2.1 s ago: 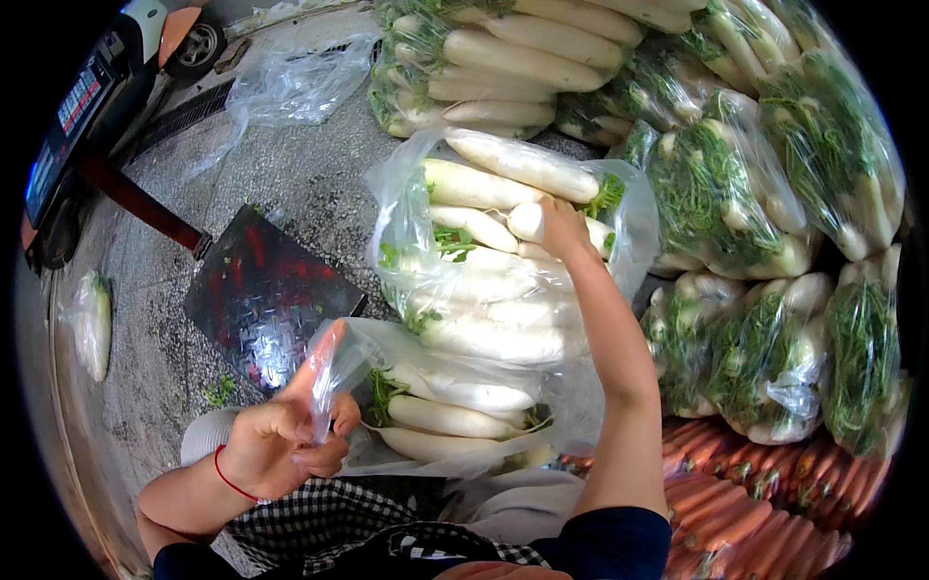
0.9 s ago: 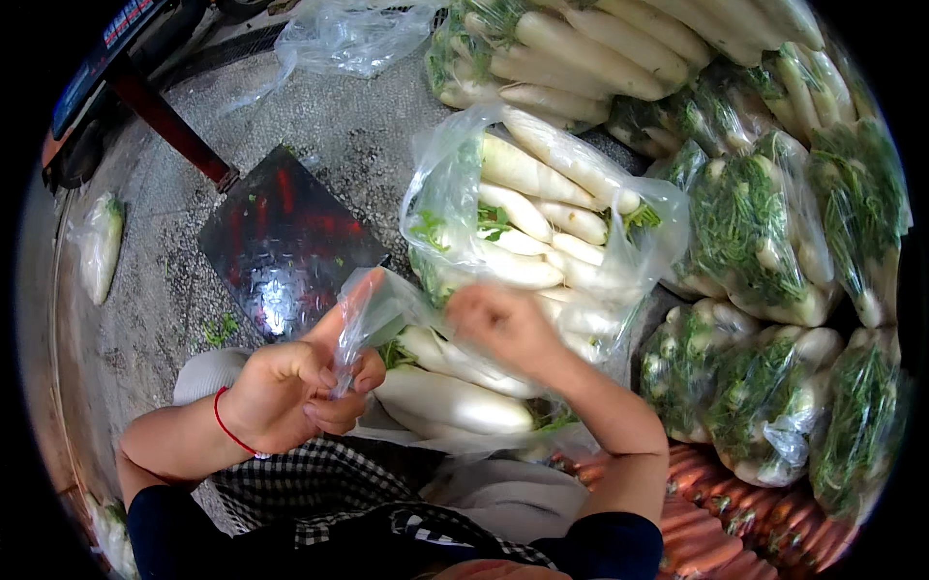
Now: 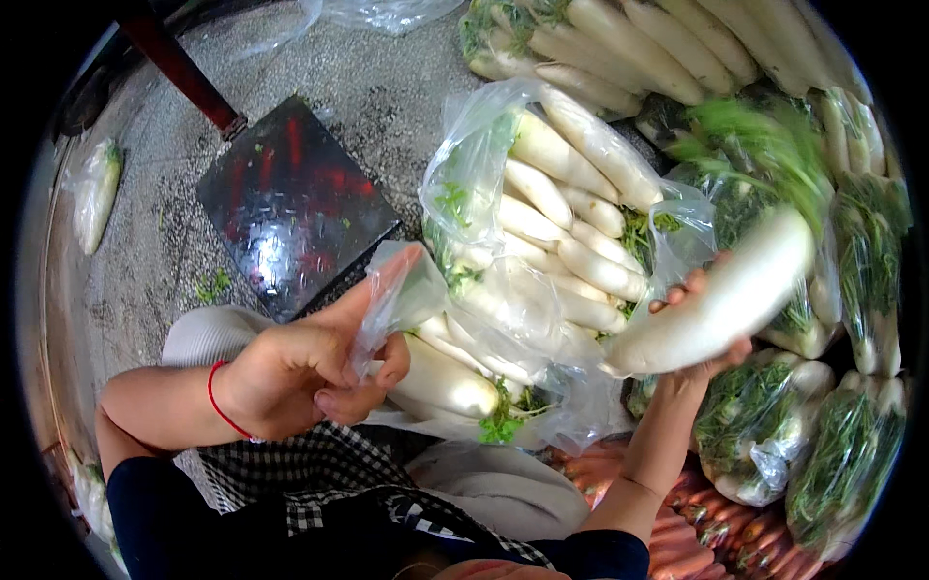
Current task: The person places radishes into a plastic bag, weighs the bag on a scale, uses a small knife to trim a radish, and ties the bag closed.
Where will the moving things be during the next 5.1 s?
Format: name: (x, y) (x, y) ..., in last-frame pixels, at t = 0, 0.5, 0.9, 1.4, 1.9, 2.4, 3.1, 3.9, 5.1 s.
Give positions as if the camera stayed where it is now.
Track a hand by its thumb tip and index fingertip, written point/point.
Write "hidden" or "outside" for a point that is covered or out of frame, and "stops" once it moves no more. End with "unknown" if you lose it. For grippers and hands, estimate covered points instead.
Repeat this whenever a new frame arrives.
clear plastic bag of large radishes: (472, 362) (480, 369) (487, 380) (468, 374) (475, 390) (475, 396) (474, 372) (475, 385) (433, 376)
white radish: (711, 302) (468, 350) (466, 363) (466, 363) (466, 363) (466, 363) (466, 363) hidden hidden
white radish: (602, 270) (602, 270) (594, 261) (748, 295) (437, 327) stops
thick white radish: (559, 154) (559, 154) (559, 154) (559, 154) (559, 154) (568, 162) (692, 352) (467, 386) (467, 386)
white radish: (537, 191) (537, 191) (537, 191) (537, 191) (537, 191) (537, 191) (537, 191) (536, 195) (404, 418)
left hand: (346, 383)/(407, 258) (340, 372)/(401, 254) (332, 385)/(394, 268) (336, 379)/(393, 258) (337, 392)/(394, 271) (326, 407)/(387, 285) (341, 372)/(404, 259) (326, 399)/(384, 277) (298, 397)/(346, 360)
right hand: (743, 346)/(698, 270) (480, 367)/(469, 332) (603, 267)/(596, 241) (763, 334)/(782, 281) (527, 265)/(520, 234) (525, 162)/(542, 121) (775, 433)/(799, 302) (518, 209)/(549, 197) (547, 428)/(550, 412)

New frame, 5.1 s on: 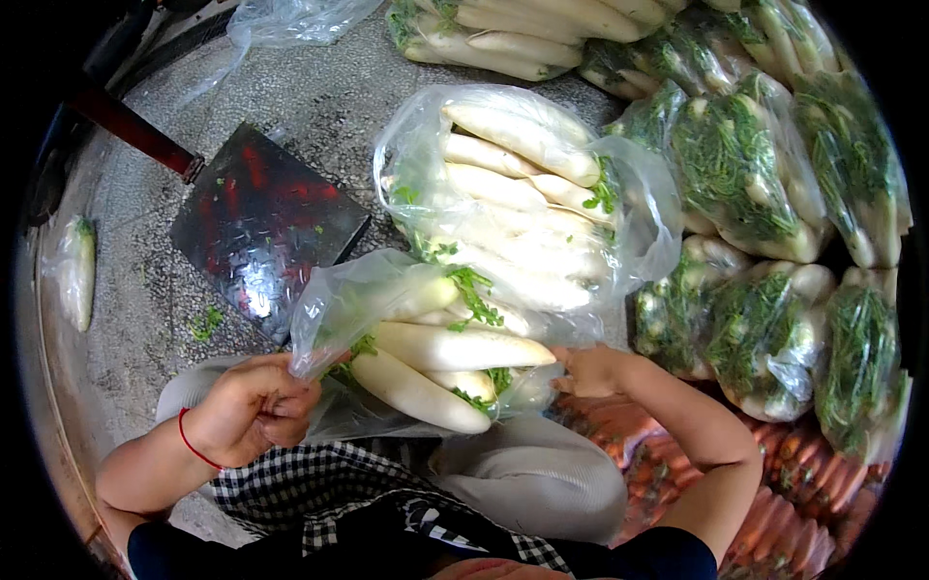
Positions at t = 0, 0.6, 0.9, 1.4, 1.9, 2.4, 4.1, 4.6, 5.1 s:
clear plastic bag of large radishes: (428, 348) (401, 364) (362, 390) (367, 337) (421, 350) (423, 374) (407, 355) (416, 340) (400, 392)
white radish: (417, 391) (417, 391) (421, 374) (425, 338) (405, 369) (405, 369) (405, 369) (405, 369) hidden
long white radish: (523, 141) (523, 141) (523, 141) (523, 141) (520, 136) (521, 146) (405, 402) (405, 402) hidden
left hand: (298, 387)/(339, 346) (219, 410)/(291, 323) (322, 398)/(350, 359) (291, 362)/(336, 293) (285, 384)/(332, 312) (279, 382)/(312, 308) (257, 373)/(307, 305) (337, 433)/(363, 390) (268, 480)/(278, 505)
right hand: (556, 380)/(556, 364) (668, 416)/(681, 412) (468, 366)/(450, 325) (450, 351)/(454, 320) (559, 174)/(577, 167) (535, 187)/(566, 161) (558, 206)/(560, 204) (493, 445)/(473, 424) (561, 561)/(549, 564)

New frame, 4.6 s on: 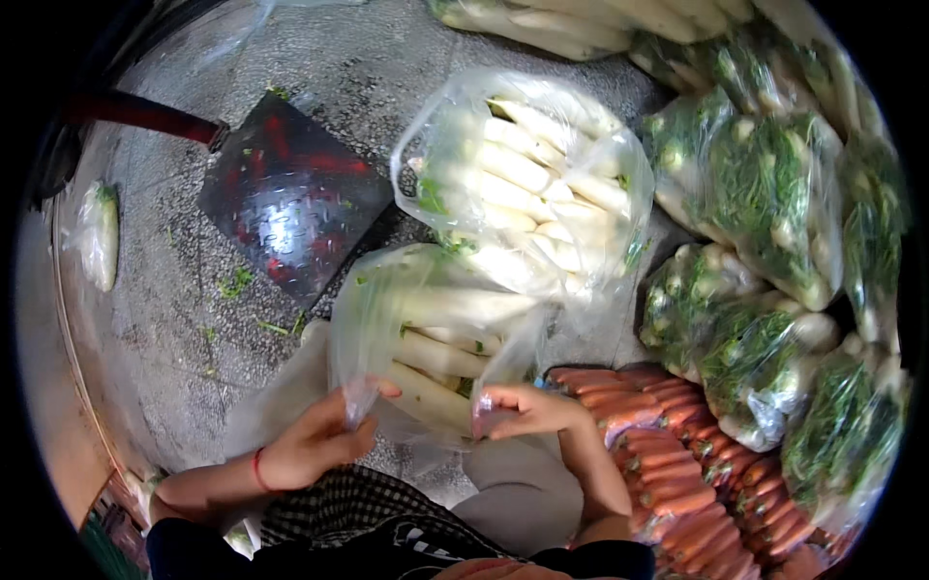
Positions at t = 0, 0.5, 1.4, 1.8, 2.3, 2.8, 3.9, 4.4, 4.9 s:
clear plastic bag of large radishes: (436, 345) (427, 381) (214, 226) (266, 212) (252, 215) (256, 222) (223, 210) (225, 211) (257, 218)
long white radish: (428, 399) hidden hidden hidden hidden hidden (151, 221) (183, 226) (247, 509)
left hand: (367, 435)/(388, 394) (304, 457)/(311, 477) (104, 332)/(104, 353) (165, 290)/(178, 284) (180, 321)/(186, 311) (198, 285)/(203, 269) (118, 309)/(128, 291) (123, 320)/(130, 295) (208, 391)/(205, 365)
right hand: (491, 435)/(477, 414) (528, 538)/(519, 538) (249, 180)/(259, 233) (339, 149)/(352, 154) (234, 222)/(210, 196) (249, 188)/(246, 164) (219, 191)/(203, 182) (237, 255)/(249, 201) outside/(342, 553)

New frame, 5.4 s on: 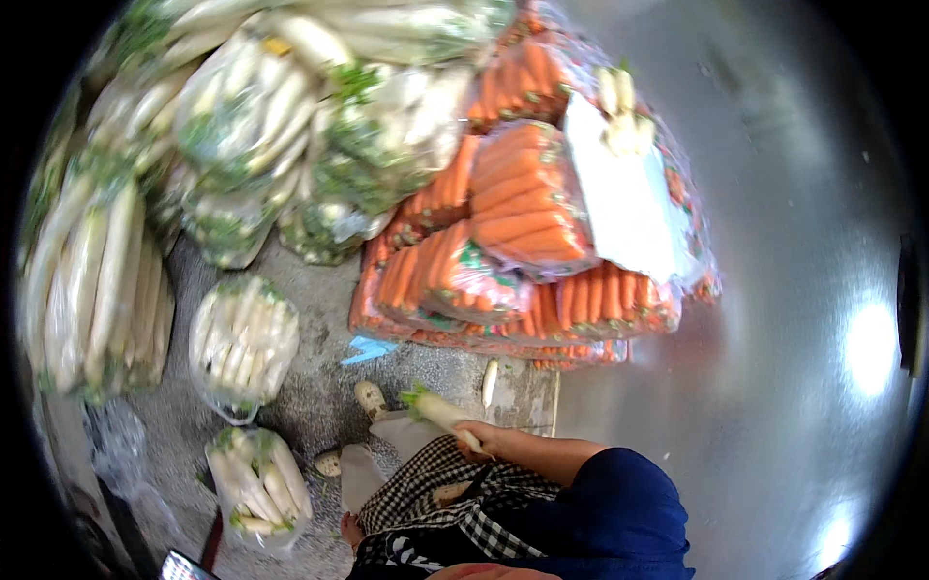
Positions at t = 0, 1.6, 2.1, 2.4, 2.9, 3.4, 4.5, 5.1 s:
small leafy white radish: hidden hidden hidden hidden (284, 343) (279, 357) (257, 532) (248, 538)
left hand: (348, 511)/(345, 501) (418, 535)/(419, 534) (382, 524)/(378, 532) (374, 524)/(361, 534) (352, 511)/(342, 514) (346, 505)/(342, 504) (314, 554)/(309, 547) (319, 536)/(311, 529)
right hand: (453, 425)/(455, 437) (358, 375)/(356, 377) (289, 406)/(288, 401) (258, 370)/(255, 364) (290, 321)/(286, 314) (283, 380)/(276, 380) (270, 525)/(261, 530) (258, 484)/(233, 474)

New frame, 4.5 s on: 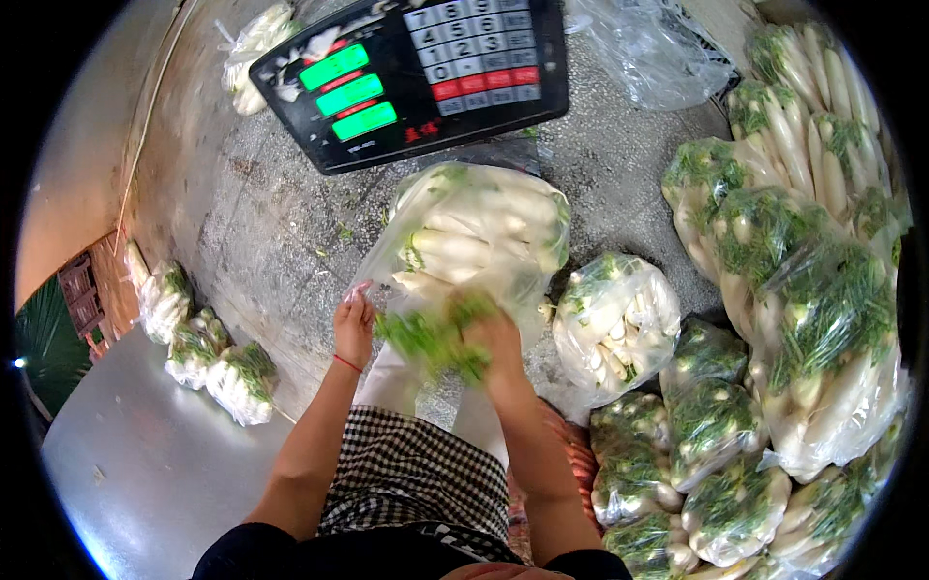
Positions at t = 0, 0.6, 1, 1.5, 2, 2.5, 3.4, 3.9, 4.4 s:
clear plastic bag of large radishes: (472, 244) (473, 249) (480, 246) (477, 246) (492, 206) (499, 223) (504, 217) (501, 215) (497, 216)
small leafy white radish: (467, 326) (455, 255) (455, 255) hidden hidden hidden hidden hidden hidden
left hand: (359, 292)/(371, 287) (380, 316)/(394, 304) (403, 351)/(422, 355) (405, 274)/(419, 273) (454, 276)/(457, 271) (476, 199)/(480, 198) (474, 242)/(470, 242) (486, 214)/(486, 220) (480, 263)/(467, 269)
right hand: (457, 335)/(456, 302) (511, 331)/(550, 313) (453, 368)/(476, 353) (533, 334)/(516, 333) (483, 283)/(475, 255) (489, 299)/(498, 301) (486, 257)/(487, 243) (497, 283)/(493, 276) (494, 268)/(497, 267)

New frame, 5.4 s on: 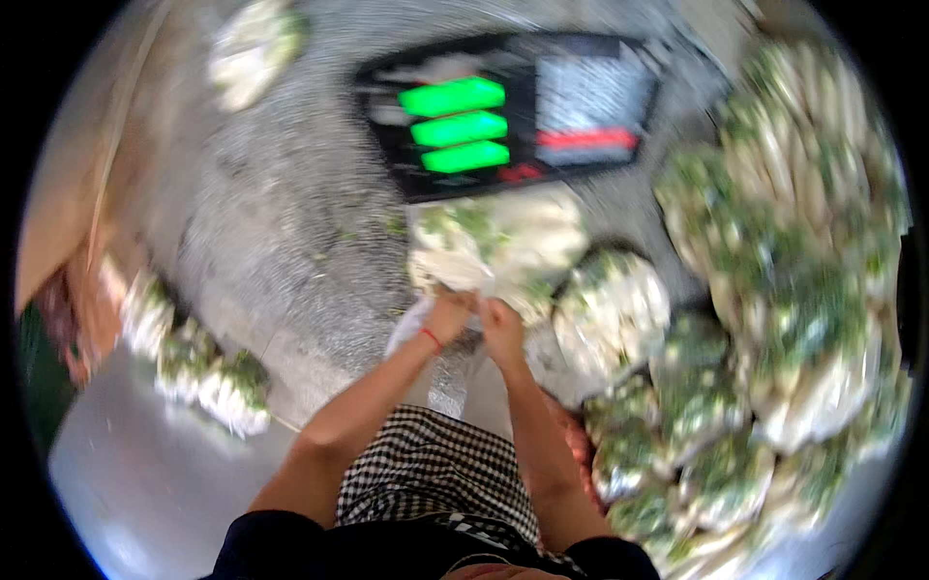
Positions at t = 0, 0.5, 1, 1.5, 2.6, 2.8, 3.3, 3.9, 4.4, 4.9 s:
clear plastic bag of large radishes: (493, 249) (355, 276) (339, 280) stops
clear plastic bag of white radishes: (610, 312) (610, 312) (610, 312) (606, 312) (617, 328) (627, 353) (565, 319) (479, 251) (477, 250) (467, 254)
left hand: (475, 303)/(479, 307) (338, 348)/(351, 355) (301, 323)/(301, 314) (541, 309)/(528, 286) (616, 348)/(608, 356) (634, 357)/(624, 365) (462, 380)/(462, 395) (391, 320)/(393, 320) (382, 326)/(380, 328) (366, 329)/(371, 317)
right hand: (483, 306)/(482, 313) (347, 373)/(346, 365) (503, 376)/(502, 374) (597, 356)/(601, 351) (625, 411)/(617, 417) (655, 432)/(652, 435) (650, 420)/(638, 426) (590, 333)/(595, 325) (477, 269)/(477, 256) (515, 279)/(501, 254)

